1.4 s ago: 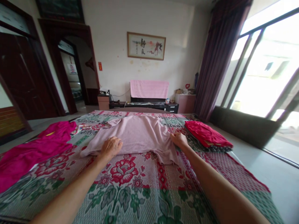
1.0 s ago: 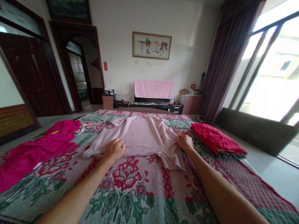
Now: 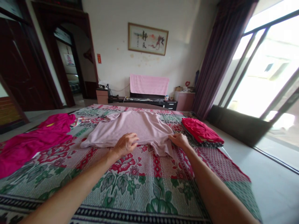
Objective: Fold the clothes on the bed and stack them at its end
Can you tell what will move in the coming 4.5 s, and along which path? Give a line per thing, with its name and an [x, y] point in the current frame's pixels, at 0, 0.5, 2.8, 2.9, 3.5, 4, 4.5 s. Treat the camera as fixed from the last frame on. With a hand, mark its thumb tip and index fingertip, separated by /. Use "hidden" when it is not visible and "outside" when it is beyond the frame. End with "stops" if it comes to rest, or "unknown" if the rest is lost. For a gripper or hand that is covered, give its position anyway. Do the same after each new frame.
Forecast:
left hand: [136, 142]/[139, 141] [151, 148]/[155, 149] [97, 137]/[100, 135] [93, 140]/[93, 138] [90, 137]/[89, 137] [95, 133]/[92, 132] [89, 141]/[85, 144]
right hand: [170, 136]/[171, 140] [172, 134]/[172, 138] [169, 134]/[166, 132] [162, 135]/[159, 135] [157, 143]/[153, 143] [156, 141]/[153, 142] [159, 143]/[153, 143]

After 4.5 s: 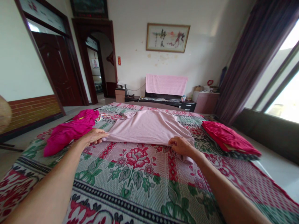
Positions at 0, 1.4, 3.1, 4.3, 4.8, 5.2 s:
right hand: [175, 145]/[169, 145] [181, 147]/[176, 148] [178, 118]/[177, 117] [185, 128]/[183, 129] [191, 141]/[193, 141] unknown

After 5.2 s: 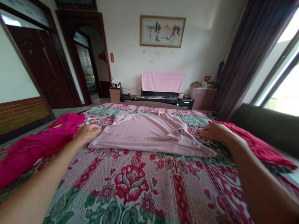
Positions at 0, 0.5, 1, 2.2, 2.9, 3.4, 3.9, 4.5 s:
left hand: [100, 130]/[100, 130] [104, 132]/[104, 132] [102, 129]/[103, 127] [118, 140]/[115, 128] [144, 138]/[142, 136] stops

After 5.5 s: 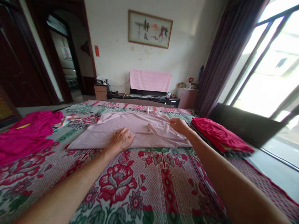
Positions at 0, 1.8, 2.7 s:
left hand: [133, 135]/[130, 135] [142, 146]/[145, 144] [132, 135]/[134, 136]
right hand: [171, 124]/[168, 124] [181, 135]/[183, 139] unknown

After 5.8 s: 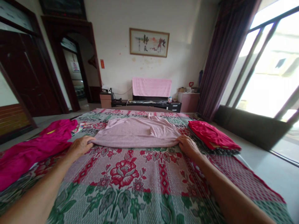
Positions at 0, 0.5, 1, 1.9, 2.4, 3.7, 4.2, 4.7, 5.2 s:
pale pink T-shirt: [137, 133] [136, 133] [136, 133] [135, 141] stops

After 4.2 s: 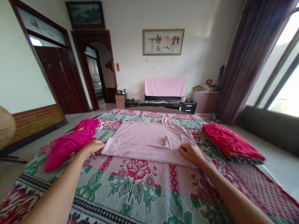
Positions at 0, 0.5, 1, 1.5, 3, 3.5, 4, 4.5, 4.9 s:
left hand: [106, 146]/[102, 149] [107, 143]/[106, 144] [105, 146]/[104, 144] unknown
right hand: [181, 149]/[181, 152] [181, 149]/[181, 151] [181, 148]/[181, 151] [181, 150]/[178, 149] [191, 131]/[192, 134] [185, 128]/[183, 128] [185, 129]/[183, 129] unknown

